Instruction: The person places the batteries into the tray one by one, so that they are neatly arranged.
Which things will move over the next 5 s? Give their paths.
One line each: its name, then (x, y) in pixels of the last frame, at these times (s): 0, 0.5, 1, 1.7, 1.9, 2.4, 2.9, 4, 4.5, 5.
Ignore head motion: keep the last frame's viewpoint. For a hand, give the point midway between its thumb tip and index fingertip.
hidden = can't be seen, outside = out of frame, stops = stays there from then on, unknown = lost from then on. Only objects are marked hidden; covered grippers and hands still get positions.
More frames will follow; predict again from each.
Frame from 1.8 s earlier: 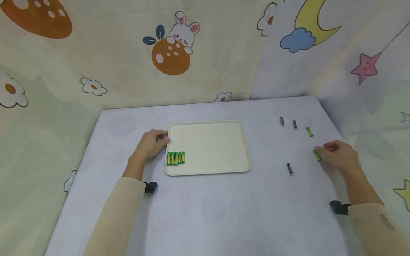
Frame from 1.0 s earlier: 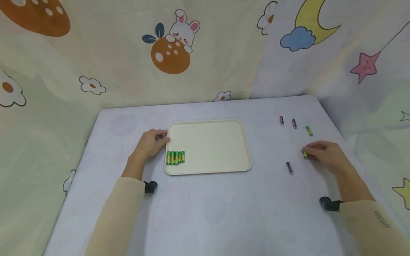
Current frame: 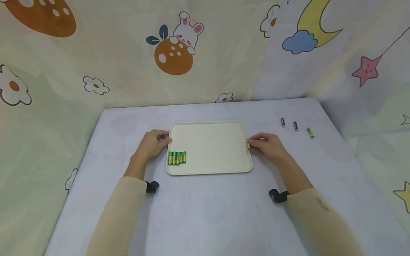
green and yellow battery: (249, 147) (219, 147) (198, 153) (187, 156) stops
right hand: (250, 141) (221, 142) (198, 148) (192, 152) (197, 151) (214, 149) (238, 140) (307, 130) (317, 129) (314, 132)

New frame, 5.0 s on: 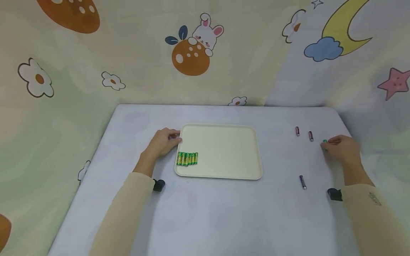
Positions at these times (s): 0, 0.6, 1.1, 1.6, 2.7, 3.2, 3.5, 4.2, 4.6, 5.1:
green and yellow battery: (325, 144) (308, 142) (262, 143) (225, 148) (201, 156) stops
right hand: (331, 144) (310, 140) (264, 140) (227, 146) (202, 156) (207, 156) (222, 157) (260, 162) (291, 167) (308, 171)

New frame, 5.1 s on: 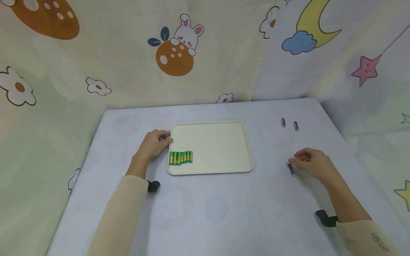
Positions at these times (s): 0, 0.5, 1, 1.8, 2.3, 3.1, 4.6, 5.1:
purple and red battery: (291, 169) (292, 169) (279, 163) (232, 152) (207, 152) (194, 156) stops
right hand: (295, 159) (293, 167) (279, 161) (233, 150) (209, 150) (204, 151) (288, 141) (307, 130)

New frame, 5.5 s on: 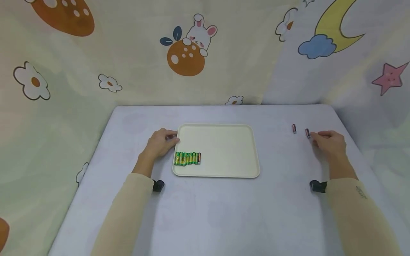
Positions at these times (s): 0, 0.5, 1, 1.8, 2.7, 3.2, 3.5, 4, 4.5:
purple and red battery: (307, 133) (306, 131) (304, 132) (246, 144) (207, 156) (202, 158) stops
right hand: (320, 133) (312, 131) (305, 131) (248, 142) (207, 156) (213, 156) (228, 156) (257, 150) (277, 138)

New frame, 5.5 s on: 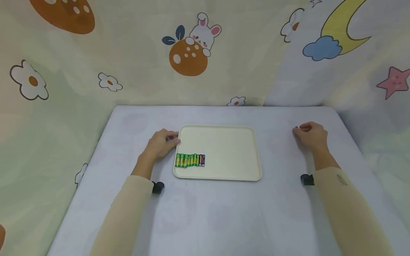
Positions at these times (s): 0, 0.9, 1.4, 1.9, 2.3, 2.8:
purple and red battery: (297, 130) (273, 135) (249, 143) (224, 153) (212, 160) (206, 163)
right hand: (301, 129) (277, 134) (251, 143) (226, 153) (214, 161) (213, 160)

